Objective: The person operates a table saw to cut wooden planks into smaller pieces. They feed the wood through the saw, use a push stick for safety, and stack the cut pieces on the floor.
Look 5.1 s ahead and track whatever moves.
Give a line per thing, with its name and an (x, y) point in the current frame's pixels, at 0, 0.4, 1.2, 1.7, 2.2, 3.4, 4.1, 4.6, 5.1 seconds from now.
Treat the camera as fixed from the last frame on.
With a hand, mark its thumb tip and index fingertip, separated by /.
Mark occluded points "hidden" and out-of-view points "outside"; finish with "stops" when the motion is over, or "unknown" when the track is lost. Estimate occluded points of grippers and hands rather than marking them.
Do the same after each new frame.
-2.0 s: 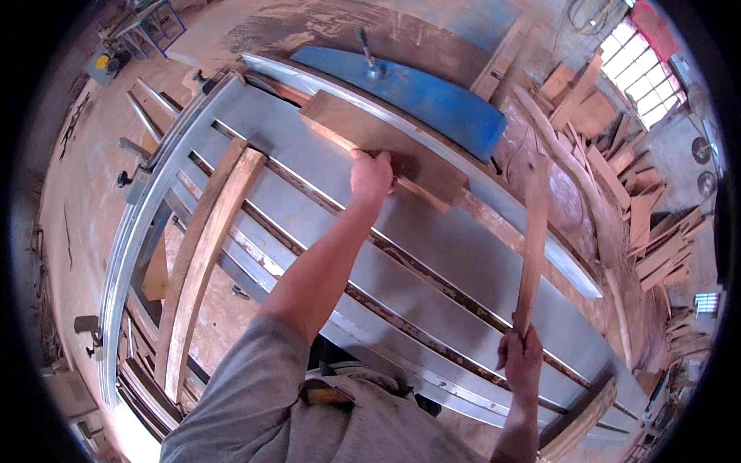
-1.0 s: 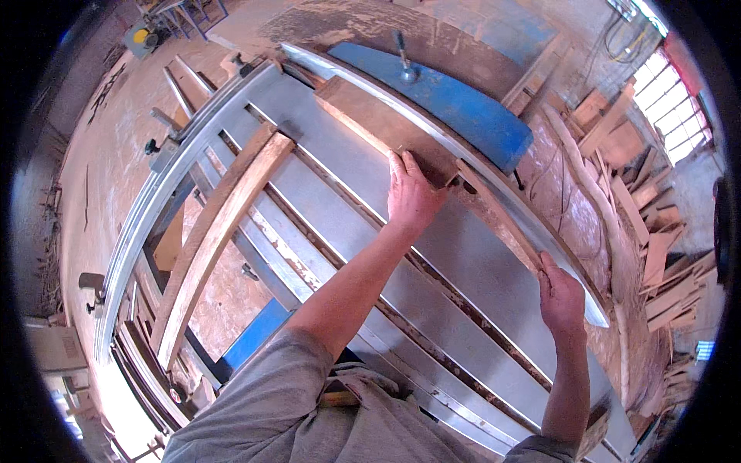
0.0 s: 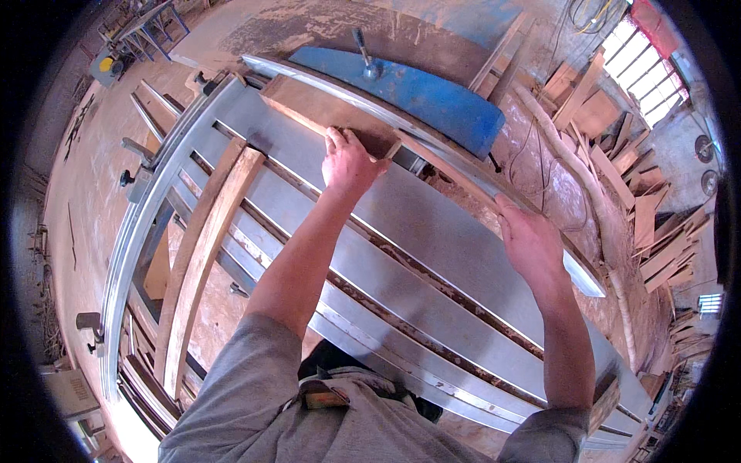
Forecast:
wooden push stick: (452, 170) (453, 171) (443, 163) (434, 159) (427, 153) (406, 140) (395, 134) (394, 133) (391, 130)
thick wooden plank: (330, 116) (326, 120) (325, 115) (319, 113) (316, 111) (300, 102) (292, 100) stops
left hand: (383, 163)/(344, 130) (384, 161)/(343, 131) (373, 158)/(339, 131) (370, 152)/(332, 126) (362, 152)/(325, 124) (347, 142)/(312, 114) (338, 136)/(304, 111) (335, 137)/(302, 112) (332, 135)/(300, 110)
right hand: (505, 224)/(502, 199) (506, 218)/(503, 195) (497, 209)/(494, 187) (487, 203)/(485, 179) (479, 197)/(477, 176) (459, 179)/(459, 160) (448, 170)/(446, 151) (449, 170)/(445, 152) (445, 161)/(441, 147)

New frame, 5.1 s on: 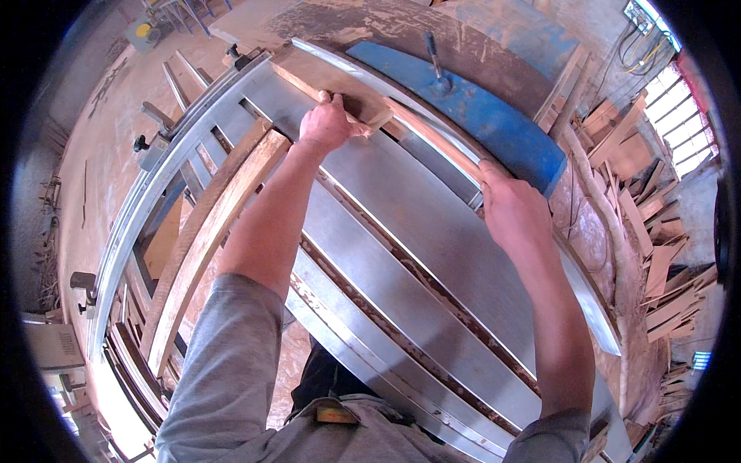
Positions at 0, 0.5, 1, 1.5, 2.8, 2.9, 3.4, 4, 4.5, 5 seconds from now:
wooden push stick: (437, 139) (435, 136) (433, 131) (430, 125) (425, 113) (424, 112) (420, 106) (417, 104) (435, 277) (425, 307)
left hand: (368, 133)/(337, 100) (366, 130)/(336, 100) (361, 127)/(333, 98) (356, 124)/(332, 96) (344, 115)/(328, 97) (343, 115)/(329, 98) (335, 111)/(328, 98) (324, 110)/(325, 97) (313, 104)/(320, 92) (302, 88)/(322, 67)
right hand: (490, 184)/(487, 167) (489, 178)/(485, 161) (484, 170)/(482, 154) (486, 161)/(481, 147) (484, 136)/(476, 132) (481, 136)/(473, 129) (476, 128)/(467, 121) (465, 129)/(465, 127) (477, 322)/(485, 320) (478, 336)/(485, 327)

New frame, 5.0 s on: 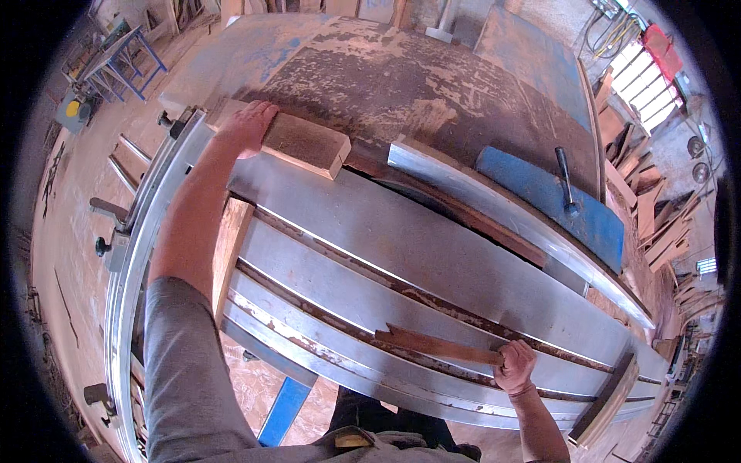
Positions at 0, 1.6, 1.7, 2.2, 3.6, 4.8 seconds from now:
wooden push stick: (442, 347) (622, 254) (640, 249) (605, 308) (574, 272) (480, 203)
thick wooden plank: (284, 137) (578, 308) (572, 293) (605, 314) (570, 301) (416, 220)
left hand: (257, 138)/(274, 106) (543, 279)/(519, 270) (536, 266)/(512, 260) (544, 270)/(528, 270) (471, 228)/(467, 234) (398, 189)/(400, 209)
right hand: (497, 362)/(503, 355) (588, 301)/(586, 290) (600, 300)/(597, 290) (620, 341)/(623, 325) (599, 298)/(597, 281) (524, 225)/(513, 210)

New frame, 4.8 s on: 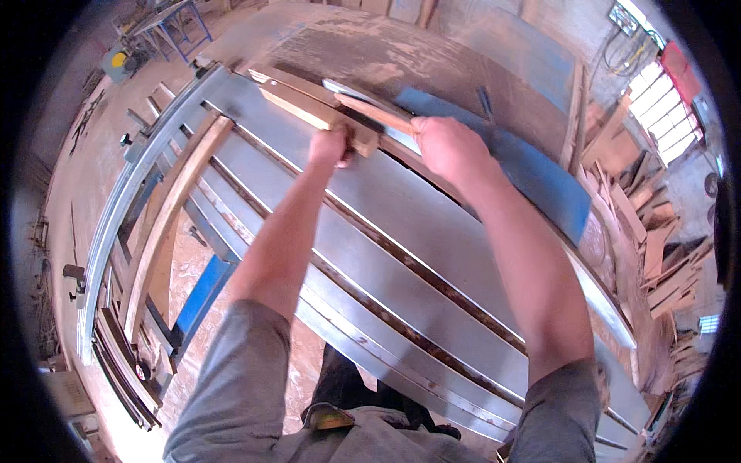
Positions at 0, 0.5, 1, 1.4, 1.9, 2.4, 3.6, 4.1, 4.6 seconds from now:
wooden push stick: (379, 115) (329, 80) (489, 266) (504, 283) (483, 271) (557, 327) outside (568, 462) outside
thick wooden plank: (318, 118) (285, 126) (310, 215) stops
narrow wooden piece: (303, 89) (262, 76) (262, 76) (272, 80) (331, 129) (436, 230) (542, 398) (548, 400) hidden
left hand: (342, 126)/(344, 144) (337, 151)/(345, 161) (237, 103)/(237, 109) (271, 65)/(266, 79) (239, 74)/(244, 76) (407, 222)/(407, 208) (536, 410)/(533, 398) (535, 418)/(536, 404) (453, 302)/(441, 281)
right hand: (424, 137)/(420, 131) (365, 96)/(370, 95) (460, 323)/(463, 330) (468, 336)/(465, 341) (444, 326)/(446, 321) (484, 390)/(483, 389) outside outside/(536, 462) outside

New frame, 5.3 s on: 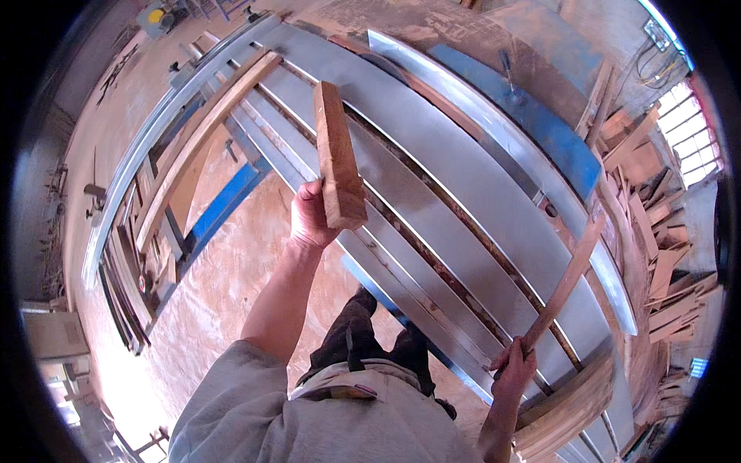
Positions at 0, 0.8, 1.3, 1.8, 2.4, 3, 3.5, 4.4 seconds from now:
wooden push stick: (564, 287) (580, 298) (566, 295) (574, 296) (583, 278) (577, 246) (564, 221) (553, 194)
thick wooden plank: (337, 154) (434, 224) (416, 228) (472, 214) (502, 149) (501, 148) (490, 130) (478, 115)
left hand: (313, 174)/(348, 167) (396, 228)/(429, 228) (379, 234)/(414, 234) (440, 222)/(462, 230) (514, 156)/(503, 163) (510, 158)/(495, 160) (492, 138)/(476, 144) (466, 115)/(462, 123)
right hand: (519, 341)/(516, 342) (537, 352)/(536, 350) (528, 349)/(528, 348) (536, 348)/(534, 348) (581, 345)/(587, 329) (596, 297)/(600, 280) (592, 276)/(594, 257) (583, 248)/(583, 227)

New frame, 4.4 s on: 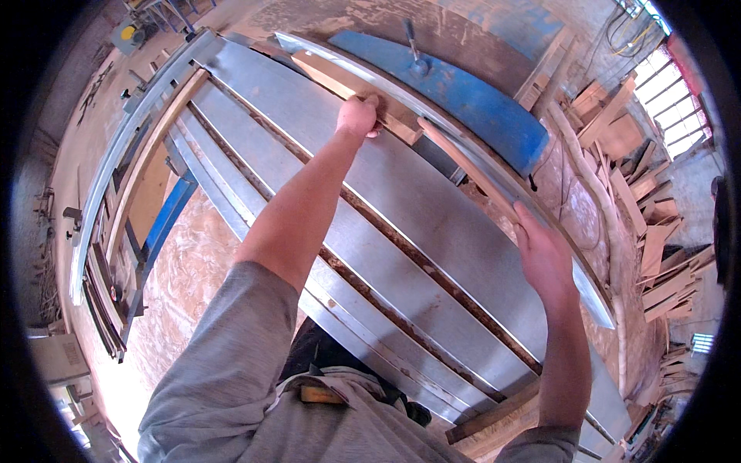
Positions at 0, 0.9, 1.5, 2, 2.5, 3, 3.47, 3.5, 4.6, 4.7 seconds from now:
wooden push stick: (471, 169) (441, 139) (411, 113) (382, 90) (354, 77) (339, 66) (303, 49) (299, 46) (421, 144) (432, 129)
thick wooden plank: (357, 94) (335, 76) (313, 66) (294, 62) (276, 54) (267, 49) (246, 41) (242, 38) (245, 6) (232, 6)
left hand: (375, 97)/(375, 107) (381, 101)/(367, 96) (367, 95)/(353, 77) (360, 136)/(367, 101) (259, 209)/(247, 186) (254, 220)/(249, 203) (256, 223)/(252, 202) (255, 222)/(252, 201) (224, 18)/(226, 8) (217, 17)/(221, 15)
right hand: (519, 231)/(517, 205) (492, 184)/(490, 161) (469, 151)/(463, 136) (438, 115)/(430, 105) (400, 94)/(401, 96) (387, 84)/(385, 86) (340, 59)/(343, 60) (335, 56)/(338, 58) (367, 225)/(360, 232) (360, 211)/(354, 216)

